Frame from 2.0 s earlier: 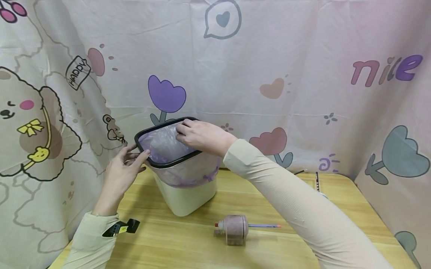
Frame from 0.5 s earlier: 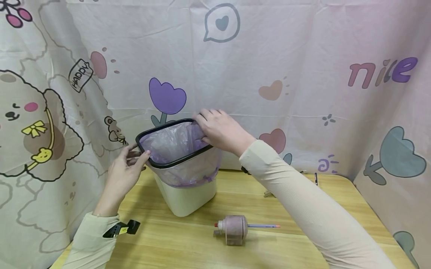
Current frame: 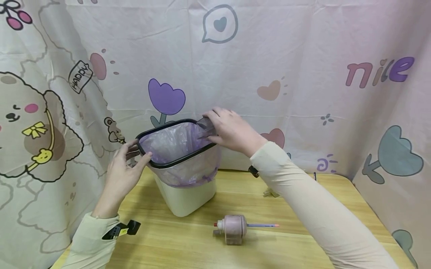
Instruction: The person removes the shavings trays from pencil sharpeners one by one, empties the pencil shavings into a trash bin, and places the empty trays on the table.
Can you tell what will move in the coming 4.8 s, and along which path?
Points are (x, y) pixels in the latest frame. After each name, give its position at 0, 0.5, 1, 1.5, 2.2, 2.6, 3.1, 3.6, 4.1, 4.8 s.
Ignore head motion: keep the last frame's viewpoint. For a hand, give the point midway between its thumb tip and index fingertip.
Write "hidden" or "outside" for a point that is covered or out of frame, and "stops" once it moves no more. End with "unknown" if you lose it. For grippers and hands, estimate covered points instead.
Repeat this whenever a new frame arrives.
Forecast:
clear pinkish-gray shavings tray: (205, 129) (219, 127) (229, 132) (239, 141) (254, 158) (258, 168) (262, 182) (269, 195) (270, 206) (273, 221)
left hand: (138, 146) (143, 147) (154, 149) (172, 154) (209, 174) (223, 178) (229, 179) (233, 181) (234, 181) (245, 178)
right hand: (201, 127) (215, 127) (226, 133) (237, 141) (254, 159) (259, 169) (264, 184) (270, 196) (272, 208) (274, 221)

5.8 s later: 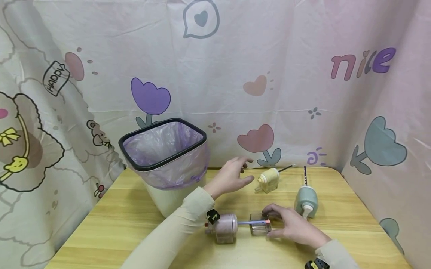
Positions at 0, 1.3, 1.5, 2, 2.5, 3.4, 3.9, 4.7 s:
left hand: (250, 170) (264, 170) (264, 172) (267, 177) (267, 178) (267, 178) (267, 178) (266, 181)
right hand: (261, 226) (269, 227) (272, 227) (276, 227) (278, 229) (282, 229) stops

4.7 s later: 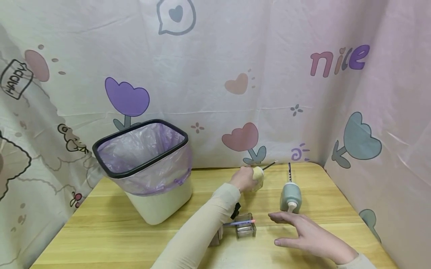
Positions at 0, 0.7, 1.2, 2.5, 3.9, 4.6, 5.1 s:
yellow pencil sharpener with pencil: (257, 176) (253, 173) (251, 171) (220, 181) (202, 206) (201, 215) (202, 218)
clear yellowish shavings tray: hidden hidden (254, 179) (227, 191) (211, 218) (210, 227) (212, 230)
left hand: (251, 180) (247, 178) (246, 175) (216, 186) (198, 212) (198, 220) (199, 223)
right hand: (269, 230) (266, 229) (264, 228) (258, 225) (238, 222) (225, 223) (219, 224)

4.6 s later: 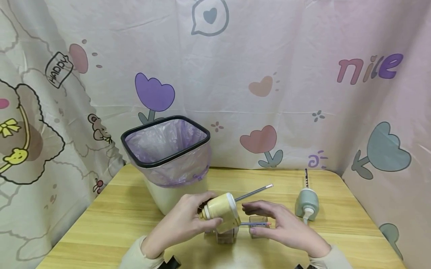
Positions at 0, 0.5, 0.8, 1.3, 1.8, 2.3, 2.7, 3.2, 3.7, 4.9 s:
yellow pencil sharpener with pencil: (222, 210) (222, 213) (224, 214) (226, 218) (229, 218) (231, 213) stops
clear yellowish shavings tray: (230, 223) (232, 226) (233, 228) (234, 232) (235, 234) hidden hidden hidden hidden hidden
left hand: (218, 214) (219, 217) (221, 220) (224, 223) (227, 223) (230, 216) stops

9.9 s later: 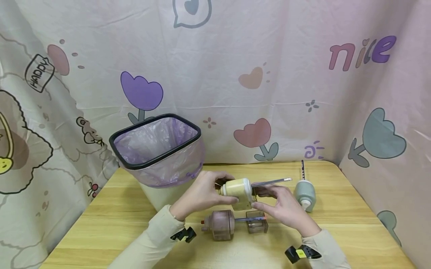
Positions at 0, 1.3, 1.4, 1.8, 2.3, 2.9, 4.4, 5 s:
yellow pencil sharpener with pencil: (237, 192) (227, 183) (226, 183) (224, 187) (224, 191) (224, 193) (222, 197) (222, 197)
clear yellowish shavings tray: (251, 198) (257, 189) (257, 189) (258, 190) (257, 190) hidden (256, 191) (250, 181)
left hand: (233, 194) (222, 186) (221, 186) (219, 191) (219, 194) (218, 196) (205, 185) (159, 166)
right hand: (249, 197) (260, 188) stops

